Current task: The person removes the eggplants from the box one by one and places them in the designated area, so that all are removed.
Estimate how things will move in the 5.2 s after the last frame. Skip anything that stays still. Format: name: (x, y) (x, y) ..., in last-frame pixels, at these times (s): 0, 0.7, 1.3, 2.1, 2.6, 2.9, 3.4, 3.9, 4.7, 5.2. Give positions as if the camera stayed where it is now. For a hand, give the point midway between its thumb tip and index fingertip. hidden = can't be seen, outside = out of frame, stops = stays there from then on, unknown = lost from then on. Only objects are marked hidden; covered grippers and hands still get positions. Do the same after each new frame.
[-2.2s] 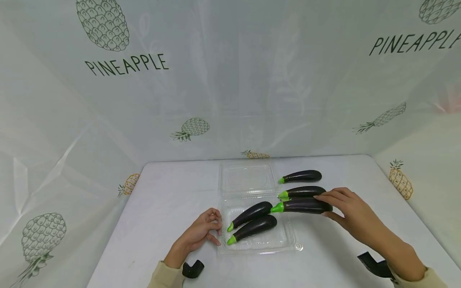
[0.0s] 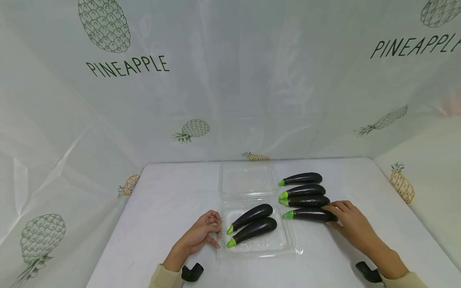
dark purple eggplant: (254, 230) (254, 230) (254, 230) (254, 230) (254, 230) (254, 230) (252, 231) (254, 234) (265, 225) (292, 214)
right hand: (331, 219) (328, 214) (327, 217) (310, 212) (282, 220) (272, 228) (268, 233) (268, 233) (279, 222) (309, 214)

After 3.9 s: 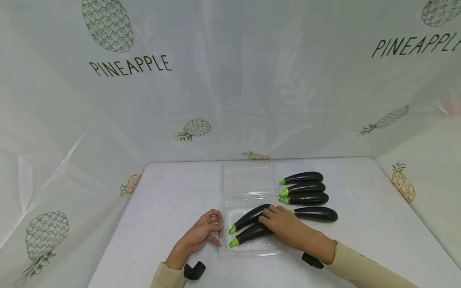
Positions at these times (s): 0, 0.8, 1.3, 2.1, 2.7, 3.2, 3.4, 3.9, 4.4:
dark purple eggplant: (313, 214) (313, 214) (313, 214) (313, 214) (313, 214) (313, 210) (312, 208) (310, 206) (307, 201)
dark purple eggplant: (255, 231) (265, 222) (292, 211) (329, 212) (324, 225) (318, 224) (315, 222) (312, 219) (309, 213)
right hand: (269, 231) (280, 220) (310, 213) (348, 219) (343, 231) (336, 230) (334, 228) (332, 224) (328, 218)

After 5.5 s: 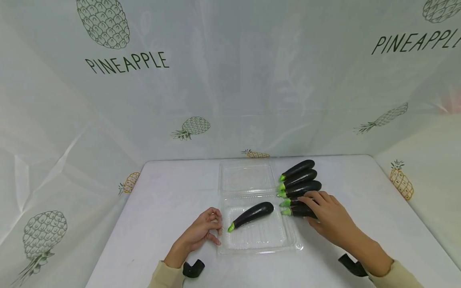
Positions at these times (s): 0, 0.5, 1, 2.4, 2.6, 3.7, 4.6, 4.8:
dark purple eggplant: (252, 214) (252, 214) (251, 215) (253, 216) (258, 210) (311, 204) (330, 220) (327, 223)
right hand: (307, 212) (274, 211) (261, 213) (262, 211) (268, 207) (326, 205) (344, 226) (342, 229)

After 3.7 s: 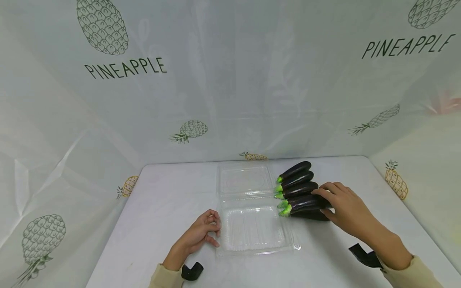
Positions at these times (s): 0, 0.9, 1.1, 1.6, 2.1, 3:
dark purple eggplant: (307, 204) (326, 220) (323, 223) (317, 226) (312, 228) (312, 231)
right hand: (322, 205) (340, 225) (338, 228) (330, 231) (326, 232) (326, 234)

